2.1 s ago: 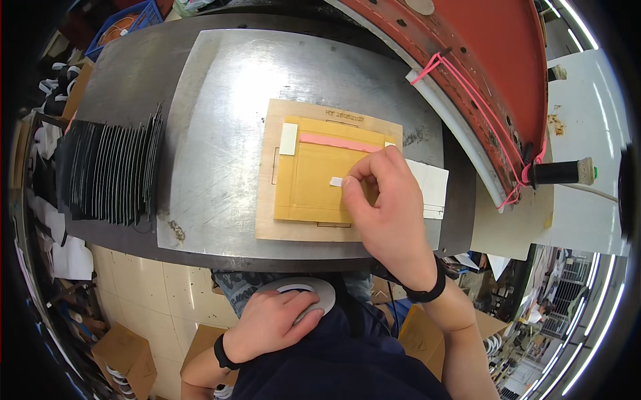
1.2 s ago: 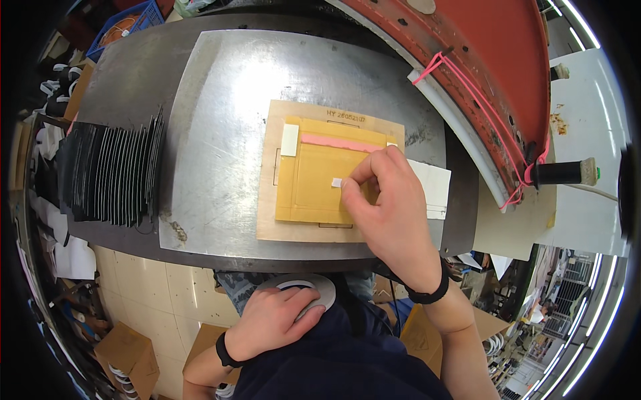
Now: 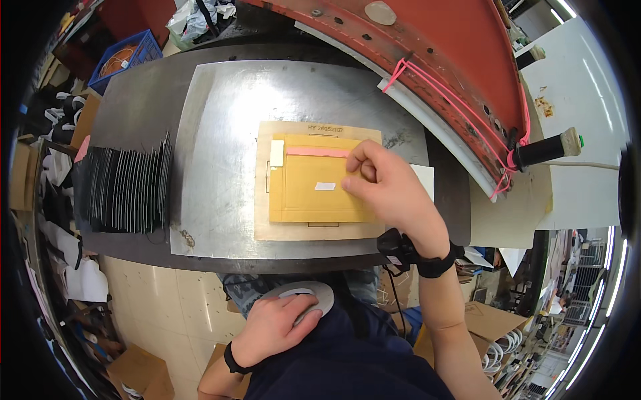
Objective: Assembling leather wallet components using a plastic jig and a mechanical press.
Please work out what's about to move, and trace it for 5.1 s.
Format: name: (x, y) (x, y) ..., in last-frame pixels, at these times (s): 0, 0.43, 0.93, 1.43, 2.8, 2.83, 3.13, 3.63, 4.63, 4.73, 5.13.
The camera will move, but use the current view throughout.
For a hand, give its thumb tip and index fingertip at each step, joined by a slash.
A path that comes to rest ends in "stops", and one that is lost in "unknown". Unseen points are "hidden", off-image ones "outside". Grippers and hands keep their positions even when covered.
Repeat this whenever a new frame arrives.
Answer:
white tape roll: (296, 302) (314, 325) (335, 308) (193, 325) hidden hidden hidden hidden hidden hidden hidden
left hand: (316, 314)/(314, 305) (294, 325)/(305, 316) (310, 316)/(308, 305) (187, 336)/(190, 332) (242, 367)/(238, 363) (228, 351)/(224, 346) (226, 312)/(221, 305) (276, 264)/(277, 247) (314, 187)/(310, 184) stops
right hand: (344, 182)/(360, 173) (343, 332)/(327, 305) (363, 324)/(353, 311) (319, 300)/(303, 289) (310, 333)/(296, 324) (315, 330)/(301, 322) (336, 347)/(322, 332) (408, 234)/(408, 221) (374, 253)/(370, 243) (376, 254)/(373, 243) (378, 257)/(378, 245)

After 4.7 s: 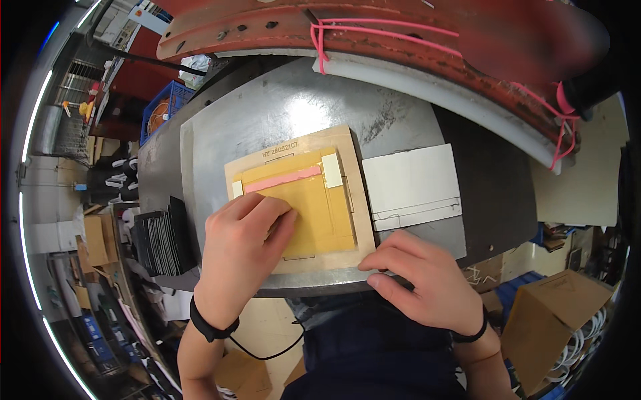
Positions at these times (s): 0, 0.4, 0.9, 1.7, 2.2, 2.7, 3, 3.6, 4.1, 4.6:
left hand: (288, 217)/(280, 217) (286, 220)/(279, 219) (284, 219)/(280, 218) (285, 226)/(278, 226) (281, 221)/(277, 220) (343, 168)/(340, 166) (353, 155)/(349, 150) (366, 161)/(361, 156) (390, 184)/(381, 173) (274, 320)/(269, 315)
right hand: (373, 282)/(369, 269) (375, 287)/(373, 273) (374, 288)/(374, 274) (377, 289)/(375, 278) (376, 281)/(369, 270) (405, 241)/(403, 231) (399, 236)/(401, 225) (411, 222)/(411, 215) (435, 229)/(433, 226) (464, 195)/(461, 195)

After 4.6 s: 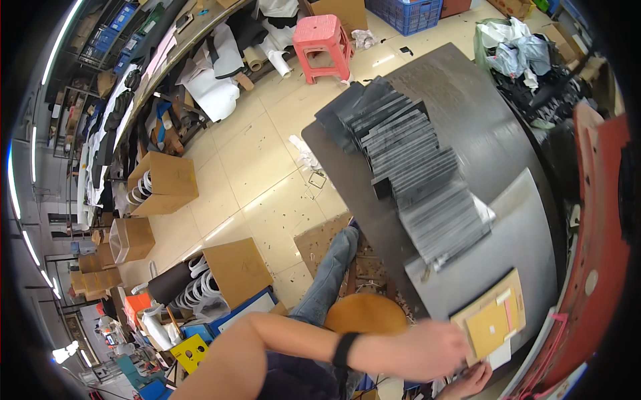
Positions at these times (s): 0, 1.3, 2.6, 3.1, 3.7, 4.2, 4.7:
long steel ruler: (162, 56) (162, 56) hidden (235, 52) (186, 274) outside hidden
left hand: (449, 365)/(446, 358) (185, 138)/(186, 139) (200, 50)/(198, 48) (211, 64)/(216, 61) (209, 216)/(210, 225) (288, 354)/(324, 364) (361, 274)/(378, 271)
right hand: (482, 364)/(481, 361) (270, 262)/(279, 259) (217, 190)/(222, 192) (212, 207)/(215, 208) (186, 296)/(190, 318) unknown

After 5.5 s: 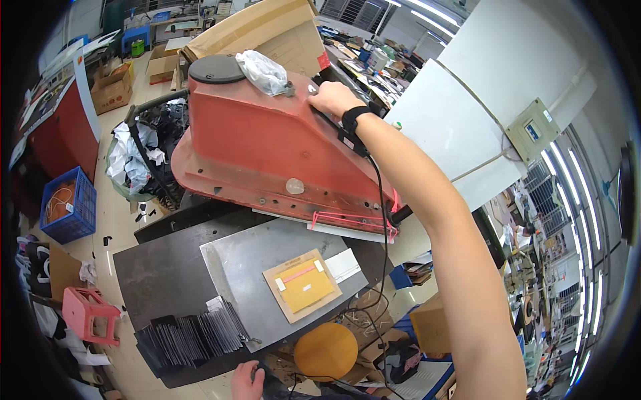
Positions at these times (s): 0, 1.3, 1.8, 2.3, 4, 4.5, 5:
left hand: (261, 372)/(257, 364) outside outside/(121, 383) unknown
right hand: (313, 100)/(324, 101) (434, 330)/(431, 324) (378, 346)/(376, 340) (365, 304)/(361, 302) (489, 363)/(478, 365) (473, 357)/(462, 358) (451, 355)/(443, 355)

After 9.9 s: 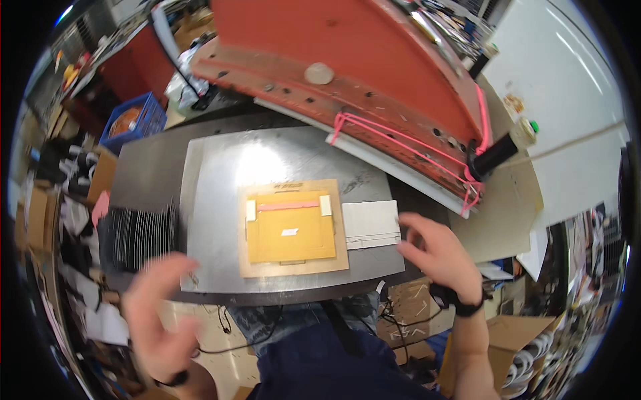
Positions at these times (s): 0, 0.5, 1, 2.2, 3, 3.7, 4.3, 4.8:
white rectangular wallet piece with black stitching: (372, 224) (381, 250) (316, 316) (360, 301) (352, 299) (351, 299) (350, 306) (352, 305)
left hand: (197, 319)/(184, 275) (281, 341)/(274, 321) (299, 329)/(300, 318) (285, 233)/(284, 230) (282, 230)/(284, 226) (278, 235)/(286, 228) (282, 231)/(287, 226) (273, 237)/(279, 229)
right hand: (399, 248)/(402, 225) (416, 256)/(425, 250) (328, 332)/(325, 311) (360, 314)/(354, 304) (352, 312)/(347, 303) (350, 313)/(348, 302) (351, 320)/(347, 308) (352, 318)/(348, 306)

